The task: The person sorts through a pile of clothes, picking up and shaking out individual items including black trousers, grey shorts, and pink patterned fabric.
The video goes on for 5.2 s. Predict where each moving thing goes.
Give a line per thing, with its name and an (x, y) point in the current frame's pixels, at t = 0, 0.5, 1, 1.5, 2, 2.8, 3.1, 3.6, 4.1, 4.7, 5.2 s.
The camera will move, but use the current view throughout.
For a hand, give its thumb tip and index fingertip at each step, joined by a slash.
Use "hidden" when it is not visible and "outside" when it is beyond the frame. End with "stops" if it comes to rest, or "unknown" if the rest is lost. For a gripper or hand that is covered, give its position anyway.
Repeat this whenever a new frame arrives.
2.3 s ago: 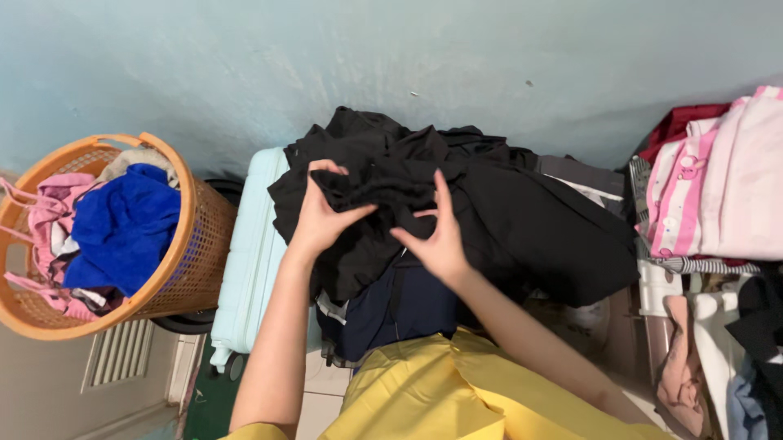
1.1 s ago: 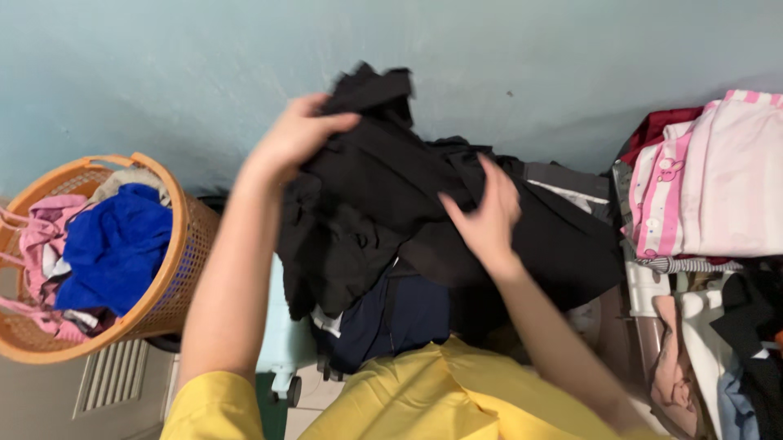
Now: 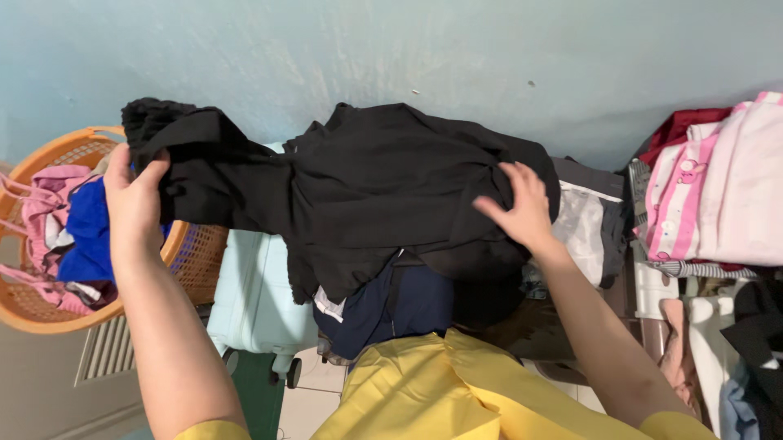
black trousers with elastic waistband: (379, 183) (398, 182) (398, 192) (395, 198) (419, 205) (414, 209) (415, 209) (412, 208) (406, 208) (411, 194) (409, 192)
left hand: (163, 158)/(154, 139) (162, 172)/(152, 143) (190, 171)/(197, 155) (177, 167)/(168, 153) (357, 220)/(355, 197) (323, 235)/(304, 221) (308, 226)/(311, 212) (295, 232)/(293, 215) (215, 189)/(184, 180) (440, 226)/(422, 169) (548, 257)/(571, 222)
right hand: (489, 202)/(507, 172) (631, 196)/(626, 159) (436, 206)/(439, 192) (455, 270)/(471, 258) (458, 247)/(457, 234) (501, 244)/(507, 224) (524, 204)/(524, 198) (550, 205)/(552, 199) (606, 188)/(616, 180) (569, 202)/(576, 199) (565, 241)/(570, 242)

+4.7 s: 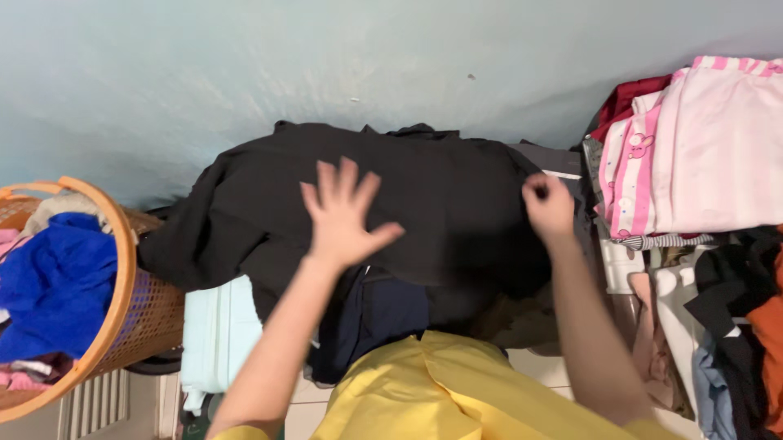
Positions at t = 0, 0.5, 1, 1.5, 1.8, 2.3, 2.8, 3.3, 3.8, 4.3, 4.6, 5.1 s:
black trousers with elastic waistband: (367, 202) (367, 198) (383, 200) (369, 206) (385, 194) (395, 197) (386, 197) (425, 189) (448, 207) (396, 206) (368, 217) (361, 217)
left hand: (398, 232)/(371, 177) (512, 245)/(528, 208) (377, 177)/(367, 139) (405, 183)/(405, 167) (320, 110)/(323, 104) (413, 98)/(410, 78) (500, 254)/(553, 227) (485, 237)/(521, 192) (530, 285)/(534, 227) (256, 221)/(247, 180) (321, 206)/(312, 189) (330, 231)/(330, 225)
right hand: (525, 187)/(531, 184) (527, 226)/(533, 226) (531, 210)/(557, 193) (518, 194)/(530, 181) (560, 152)/(543, 148) (584, 168)/(565, 158) (580, 209)/(575, 187) (696, 148)/(681, 139) (697, 146)/(687, 138) (551, 158)/(559, 131) (450, 178)/(443, 159) (391, 231)/(386, 200)

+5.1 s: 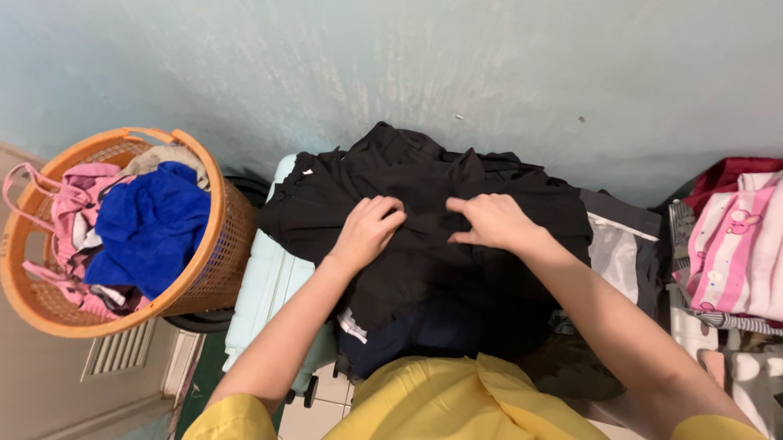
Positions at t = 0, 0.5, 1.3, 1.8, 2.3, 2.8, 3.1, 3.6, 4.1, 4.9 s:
black trousers with elastic waistband: (428, 220) (427, 215) (494, 226) (418, 202) (411, 202) (442, 197) (453, 194) (479, 217) (485, 217) (498, 220)
left hand: (396, 226)/(398, 219) (328, 206)/(329, 181) (393, 187)/(367, 159) (308, 191)/(311, 204) (312, 167)/(292, 154) (423, 248)/(434, 214) (432, 196)/(413, 140) (422, 251)/(443, 194) (430, 241)/(455, 192) (419, 197)/(420, 176)
right hand: (453, 241)/(454, 210) (467, 252)/(475, 243) (736, 230)/(722, 224) (494, 195)/(495, 199) (488, 216)/(478, 212) (511, 224)/(491, 220) (513, 219)/(488, 216) (569, 236)/(538, 225) (574, 248)/(553, 241) (614, 259)/(588, 254)

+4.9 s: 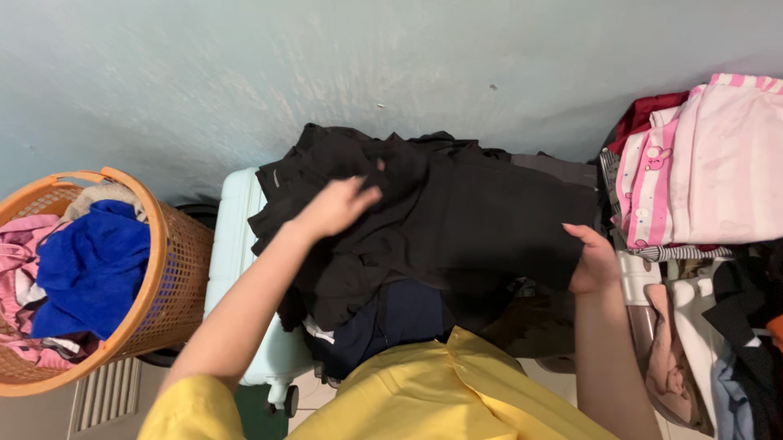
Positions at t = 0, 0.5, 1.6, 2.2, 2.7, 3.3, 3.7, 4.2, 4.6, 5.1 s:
black trousers with elastic waistband: (453, 208) (390, 199) (482, 184) (434, 143) (448, 72) outside (429, 248) (442, 237) (448, 225) (431, 224)
left hand: (371, 197)/(369, 177) (297, 170)/(300, 151) (457, 144)/(460, 110) (418, 89)/(417, 54) outside (421, 17)/outside (389, 328)/(381, 285) (410, 241)/(405, 197) (405, 192)/(387, 179) (421, 211)/(356, 187)
right hand: (569, 227)/(545, 226) (483, 168)/(451, 173) (592, 163)/(559, 112) (485, 148)/(452, 134) outside (597, 5)/outside (460, 329)/(470, 279) (472, 248)/(487, 211) (467, 235)/(483, 204) (438, 192)/(456, 182)

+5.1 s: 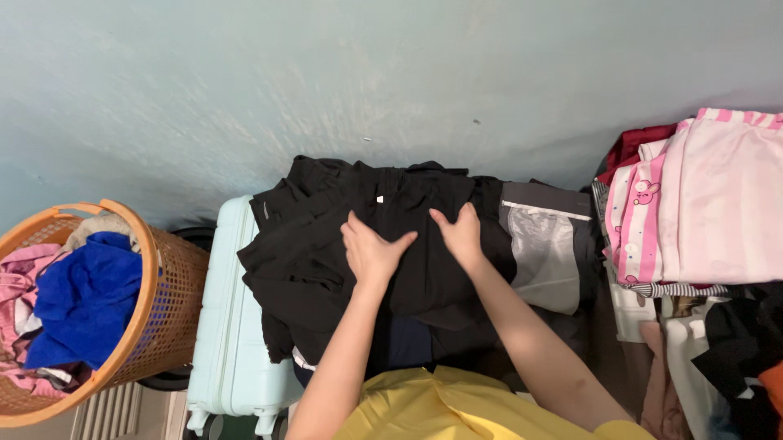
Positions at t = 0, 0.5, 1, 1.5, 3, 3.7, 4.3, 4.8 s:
black trousers with elastic waistband: (426, 244) (461, 253) (523, 256) (538, 275) (551, 237) stops
black garment: (303, 263) (303, 263) (303, 263) (303, 263) (303, 263) (303, 263) (303, 263) (320, 268)
left hand: (413, 234)/(349, 212) (468, 240)/(460, 213) (536, 270)/(529, 234) (490, 247)/(487, 243) (446, 240)/(428, 199) (343, 253)/(300, 234) (335, 250)/(300, 234) (304, 248)/(238, 257)
right hand: (432, 212)/(450, 201) (470, 224)/(466, 215) (500, 242)/(487, 222) (567, 254)/(587, 225) (454, 228)/(462, 199) (421, 302)/(416, 249) (482, 230)/(476, 226) (394, 260)/(399, 224)

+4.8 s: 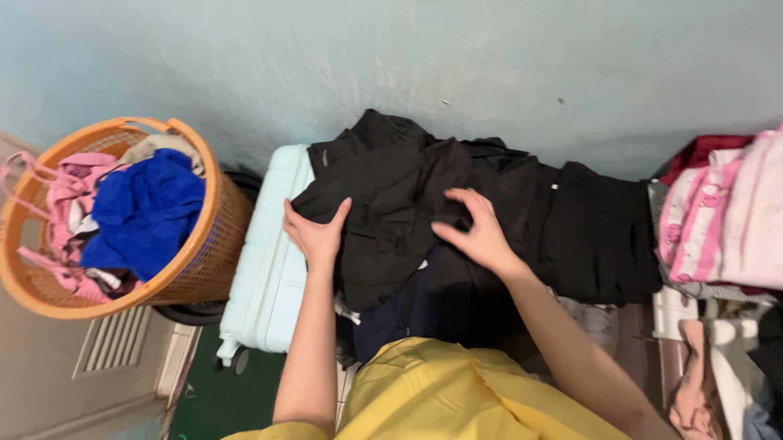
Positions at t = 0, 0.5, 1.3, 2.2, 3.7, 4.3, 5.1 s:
black garment: (379, 220) (381, 219) (462, 210) (494, 216) (522, 252) (540, 235) (533, 145)
left hand: (349, 204)/(283, 201) (329, 210)/(318, 200) (400, 202)/(406, 173) (514, 199)/(495, 115) (532, 227)/(544, 177) (518, 241)/(513, 203) (372, 156)/(359, 123)
right hand: (440, 230)/(452, 195) (415, 180)/(416, 171) (546, 190)/(543, 167) (529, 175)/(528, 157) (591, 247)/(566, 191) (674, 220)/(654, 175) (721, 164)/(735, 153)

